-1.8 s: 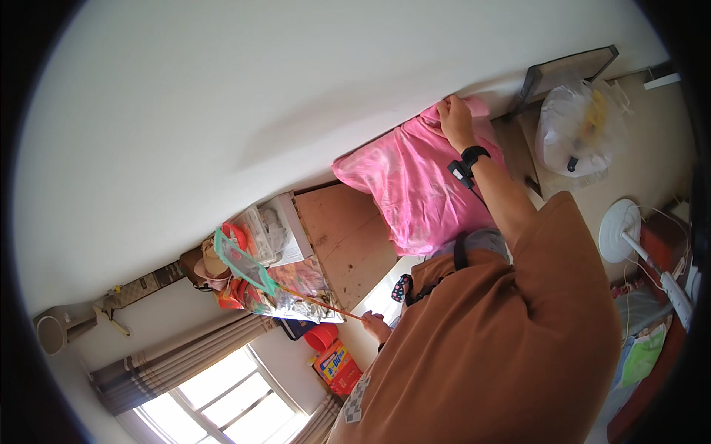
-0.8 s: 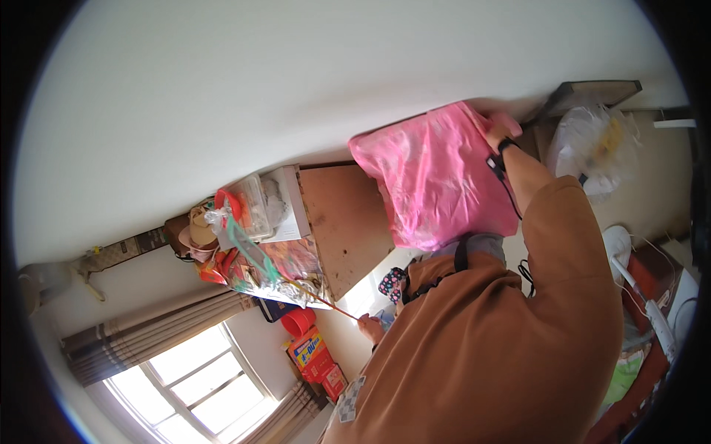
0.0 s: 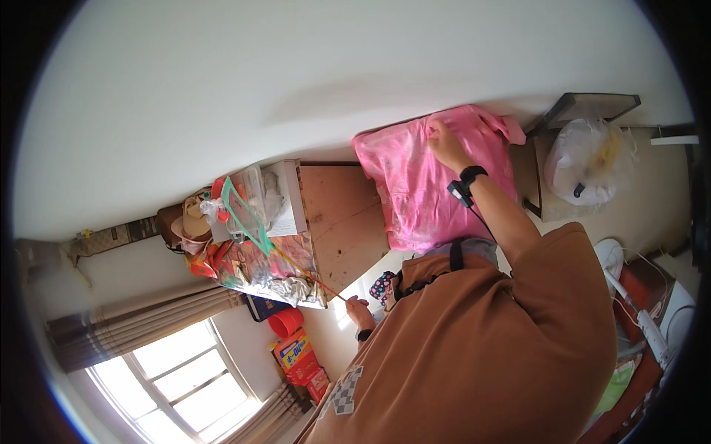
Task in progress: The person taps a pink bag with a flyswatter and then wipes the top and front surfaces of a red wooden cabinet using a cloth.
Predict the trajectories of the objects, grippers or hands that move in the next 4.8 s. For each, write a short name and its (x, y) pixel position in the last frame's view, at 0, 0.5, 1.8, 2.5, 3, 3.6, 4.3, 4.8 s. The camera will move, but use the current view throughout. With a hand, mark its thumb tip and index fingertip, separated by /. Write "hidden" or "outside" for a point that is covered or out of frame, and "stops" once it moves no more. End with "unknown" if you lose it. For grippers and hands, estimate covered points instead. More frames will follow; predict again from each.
green flyswatter with orange handle: (282, 258) (329, 252) (542, 287) (545, 254) (545, 256) (563, 252) (579, 279) (589, 307)
left hand: (352, 295)/(356, 294) (366, 291)/(372, 291) (369, 128)/(366, 129) (335, 147)/(335, 144) (397, 150)/(396, 143) (402, 211)/(403, 206) (420, 257)/(421, 256) (420, 263)/(420, 261)
right hand: (432, 135)/(432, 124) (422, 184)/(414, 162) (556, 291)/(552, 288) (575, 258)/(568, 255) (564, 255)/(559, 250) (592, 269)/(588, 264) (596, 281)/(591, 277) (604, 331)/(602, 325)

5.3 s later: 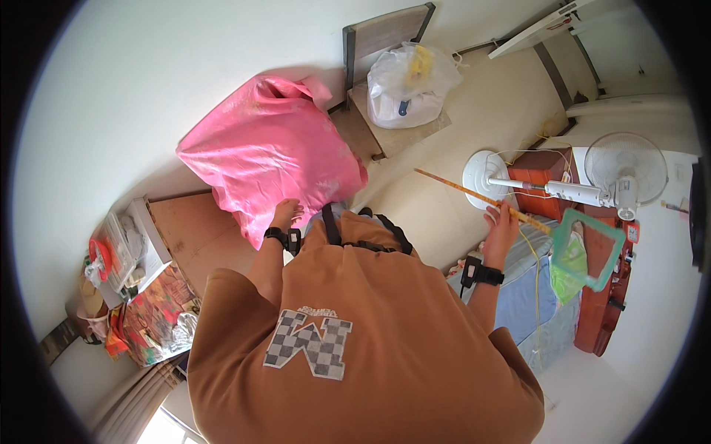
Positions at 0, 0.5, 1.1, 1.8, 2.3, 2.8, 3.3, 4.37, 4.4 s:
green flyswatter with orange handle: (513, 212) (492, 193) (413, 191) (435, 133) (452, 108) (496, 106) (469, 98) (429, 80) (433, 76)
cleaver with blue handle: (409, 92) (409, 92) (409, 92) (409, 92) (409, 92) (407, 85) (419, 76) (359, 83) (358, 85)
yellow cardboard blade sleeve: (420, 63) (420, 63) (420, 63) (420, 63) (420, 63) (417, 60) (423, 57) (360, 67) (359, 68)
clear plastic bag: (417, 78) (417, 78) (417, 78) (417, 78) (417, 78) (437, 70) (439, 63) (445, 59) (445, 59)
left hand: (297, 198)/(297, 198) (288, 216)/(291, 216) (284, 217)/(286, 216) (272, 208)/(274, 208) (341, 160)/(343, 160) (403, 112)/(388, 113) (417, 102)/(409, 106) (362, 121)/(357, 130) (361, 121)/(358, 131)
right hand: (504, 203)/(501, 198) (479, 197)/(476, 201) (423, 238)/(425, 247) (443, 184)/(443, 192) (473, 153)/(477, 164) (521, 157)/(523, 167) (511, 140)/(512, 147) (479, 132)/(483, 139) (479, 131)/(483, 139)

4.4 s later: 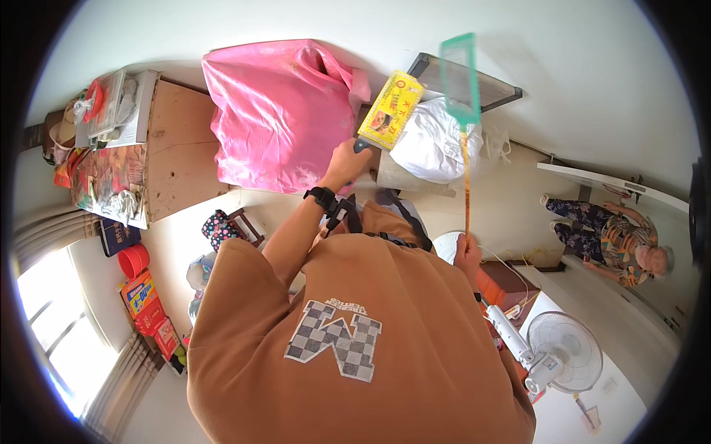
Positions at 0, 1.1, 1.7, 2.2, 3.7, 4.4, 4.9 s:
green flyswatter with orange handle: (465, 155) (431, 155) (343, 114) (243, 93) (267, 128) (260, 132) (260, 132)
cleaver with blue handle: (383, 121) (380, 128) (226, 184) (196, 294) (175, 285) (221, 198) (223, 249)
yellow cardboard blade sleeve: (392, 110) (384, 109) (202, 180) (174, 299) (154, 284) (194, 185) (187, 272)
left hand: (368, 148)/(361, 153) (391, 144)/(395, 141) (273, 181)/(275, 177) (232, 277)/(235, 282) (214, 281)/(217, 287) (269, 231)/(256, 227) (215, 269)/(215, 255)
right hand: (462, 232)/(462, 241) (455, 235)/(453, 243) (413, 171)/(412, 165) (289, 117)/(290, 112) (319, 167)/(321, 170) (242, 226)/(249, 229) (271, 232)/(262, 216)

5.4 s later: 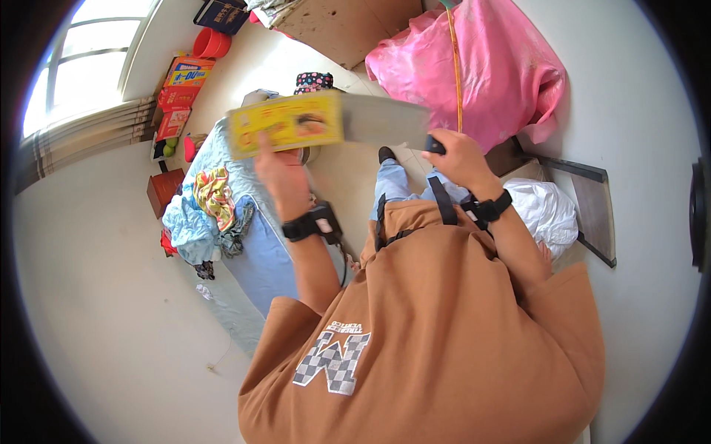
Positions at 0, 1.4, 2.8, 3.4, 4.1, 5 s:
cleaver with blue handle: (383, 122) (388, 114) (470, 142) (543, 233) (556, 235) (556, 235)
yellow cardboard blade sleeve: (284, 124) (287, 133) (455, 117) (552, 224) (562, 224) (562, 224)
left hand: (261, 131)/(269, 118) (270, 147)/(278, 130) (452, 130)/(458, 128) (502, 202)/(503, 203) (434, 163)/(441, 165) (333, 158)/(339, 159)
right hand: (427, 151)/(430, 134) (431, 144)/(436, 132) (470, 177)/(481, 158) (522, 242)/(526, 248) (501, 224)/(501, 223) (429, 149)/(427, 159)

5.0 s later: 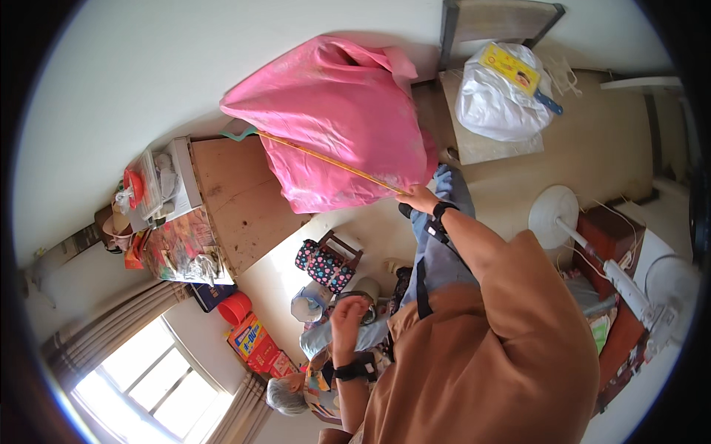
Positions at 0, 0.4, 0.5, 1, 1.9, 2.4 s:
green flyswatter with orange handle: (317, 157) (332, 169) (337, 182) (265, 267) (469, 103) (455, 97)
left hand: (357, 303)/(362, 297) (339, 283)/(347, 280) (344, 273)/(351, 271) (340, 261)/(346, 251) (354, 219)/(353, 202) (360, 274)/(363, 268)
right hand: (397, 197)/(409, 200) (432, 209)/(440, 211) (454, 217)/(464, 219) (469, 244)/(482, 244) (496, 152)/(497, 146) (442, 101)/(441, 101)

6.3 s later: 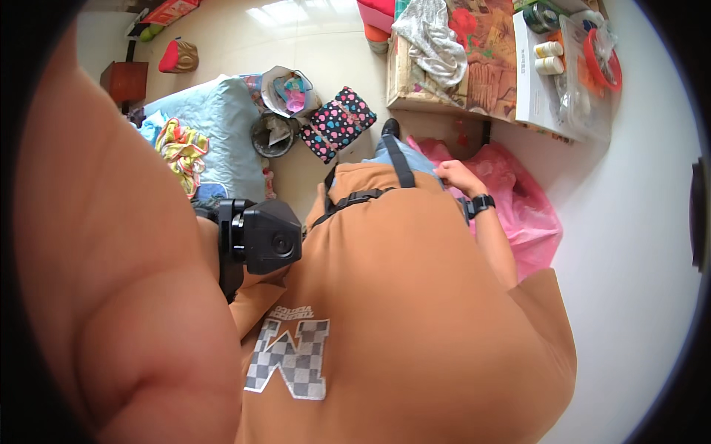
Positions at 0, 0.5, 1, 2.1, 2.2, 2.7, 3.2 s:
white-gray wiping cloth: (431, 42) (431, 42) (425, 30) (432, 51) (432, 52) (435, 54) outside
right hand: (433, 170)/(439, 177) (443, 133)/(449, 140) (434, 50)/(434, 35) (436, 69)/(448, 68) (438, 72)/(449, 71) (441, 72)/(448, 71) outside

